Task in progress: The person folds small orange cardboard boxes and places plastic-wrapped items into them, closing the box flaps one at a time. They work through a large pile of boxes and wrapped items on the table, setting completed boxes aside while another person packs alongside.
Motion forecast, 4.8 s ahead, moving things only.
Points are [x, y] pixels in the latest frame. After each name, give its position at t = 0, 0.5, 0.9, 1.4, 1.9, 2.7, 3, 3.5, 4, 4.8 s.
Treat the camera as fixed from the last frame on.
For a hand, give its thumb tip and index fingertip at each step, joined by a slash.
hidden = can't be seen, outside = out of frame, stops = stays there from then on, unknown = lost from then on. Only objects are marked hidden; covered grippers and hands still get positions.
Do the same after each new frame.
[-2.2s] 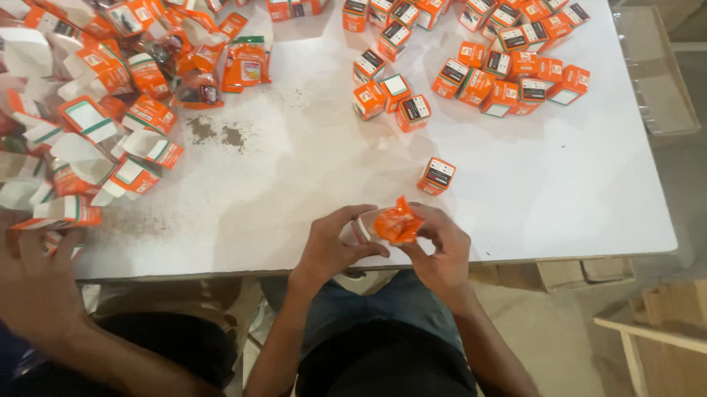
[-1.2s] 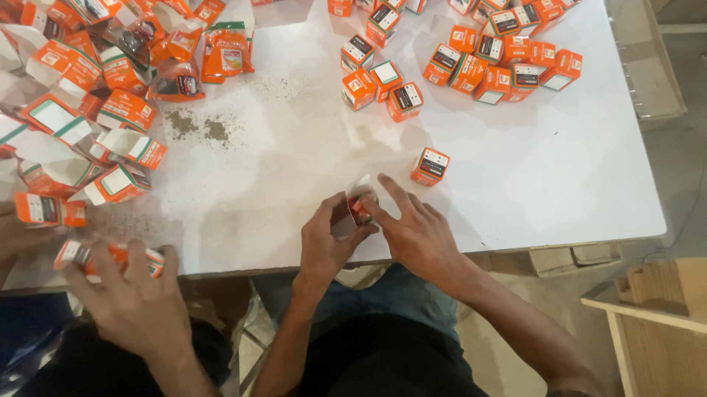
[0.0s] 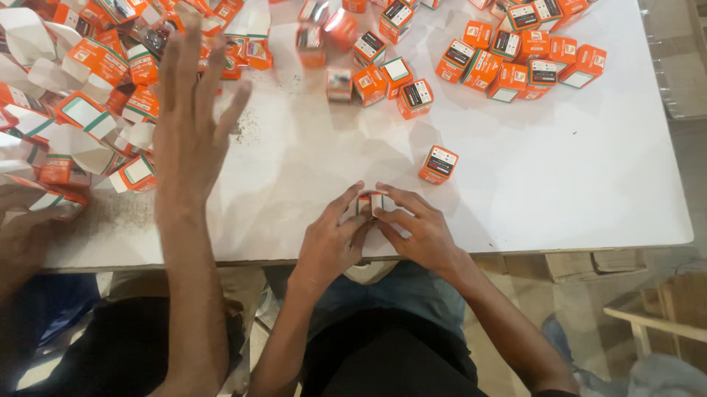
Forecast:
small orange cardboard box: [370, 205] [371, 205] [371, 200] [372, 206] [415, 125] stops
small orange cardboard box: hidden hidden hidden hidden outside outside outside outside [341, 159] [397, 217]
orange plastic-wrapped item: [252, 53] [252, 53] [252, 53] [252, 53] [247, 50] [346, 234] [363, 220] [371, 200] [416, 174] [400, 214]
left hand: [366, 226]/[371, 211] [364, 213]/[365, 211] [366, 214]/[370, 203] [374, 222]/[366, 219] [263, 61]/[248, 33] [266, 3]/outside outside [264, 13]/outside [357, 181]/[335, 141] [408, 247]/[399, 190]
right hand: [380, 223]/[381, 214] [383, 218]/[378, 201] [383, 211]/[380, 202] [383, 234]/[377, 221] [361, 180]/[354, 151] [332, 260]/[351, 239] [346, 227]/[367, 229] [352, 204]/[370, 198] [418, 180]/[417, 167] [420, 232]/[408, 212]

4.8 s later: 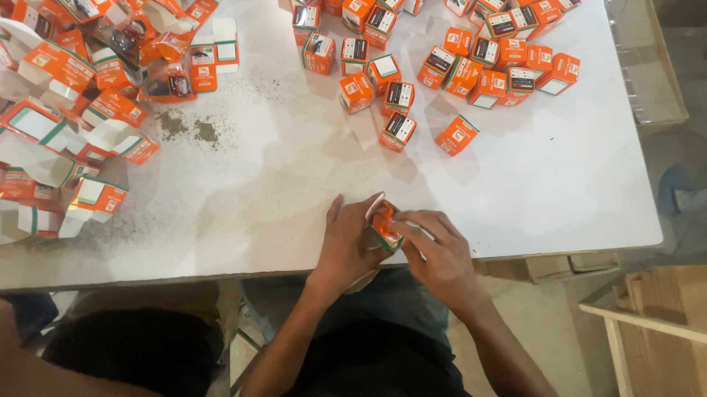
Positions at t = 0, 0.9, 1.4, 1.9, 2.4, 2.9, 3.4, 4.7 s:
left hand: [393, 254]/[382, 196] [396, 242]/[391, 204] [387, 241]/[368, 206] [374, 235]/[376, 206] [375, 236]/[371, 235] [383, 235]/[382, 219] [378, 234]/[378, 224] [384, 243]/[380, 233]
right hand: [404, 239]/[392, 219] [396, 233]/[391, 215] [372, 256]/[389, 214] [384, 240]/[385, 214] [392, 236]/[397, 233] [393, 230]/[392, 219] [390, 228]/[391, 219] [394, 247]/[392, 239]

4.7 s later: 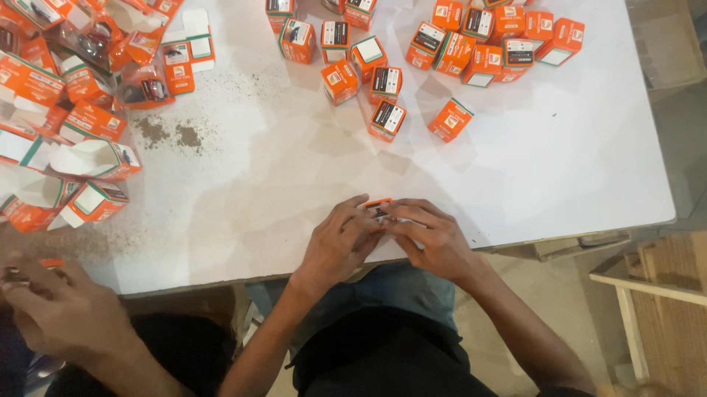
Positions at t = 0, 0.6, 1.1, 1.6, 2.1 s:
small orange cardboard box: [378, 211] [448, 140] stops
orange plastic-wrapped item: hidden hidden outside outside [416, 181]
small orange cardboard box: [199, 42] [199, 42] [199, 42] [199, 42] [236, 74]
left hand: [381, 234]/[376, 225] [175, 25]/outside [203, 89]/[178, 81] [164, 20]/outside [249, 65]/[219, 8]
right hand: [392, 238]/[389, 230] [335, 186]/[320, 158] outside outside [426, 178]/[419, 158]

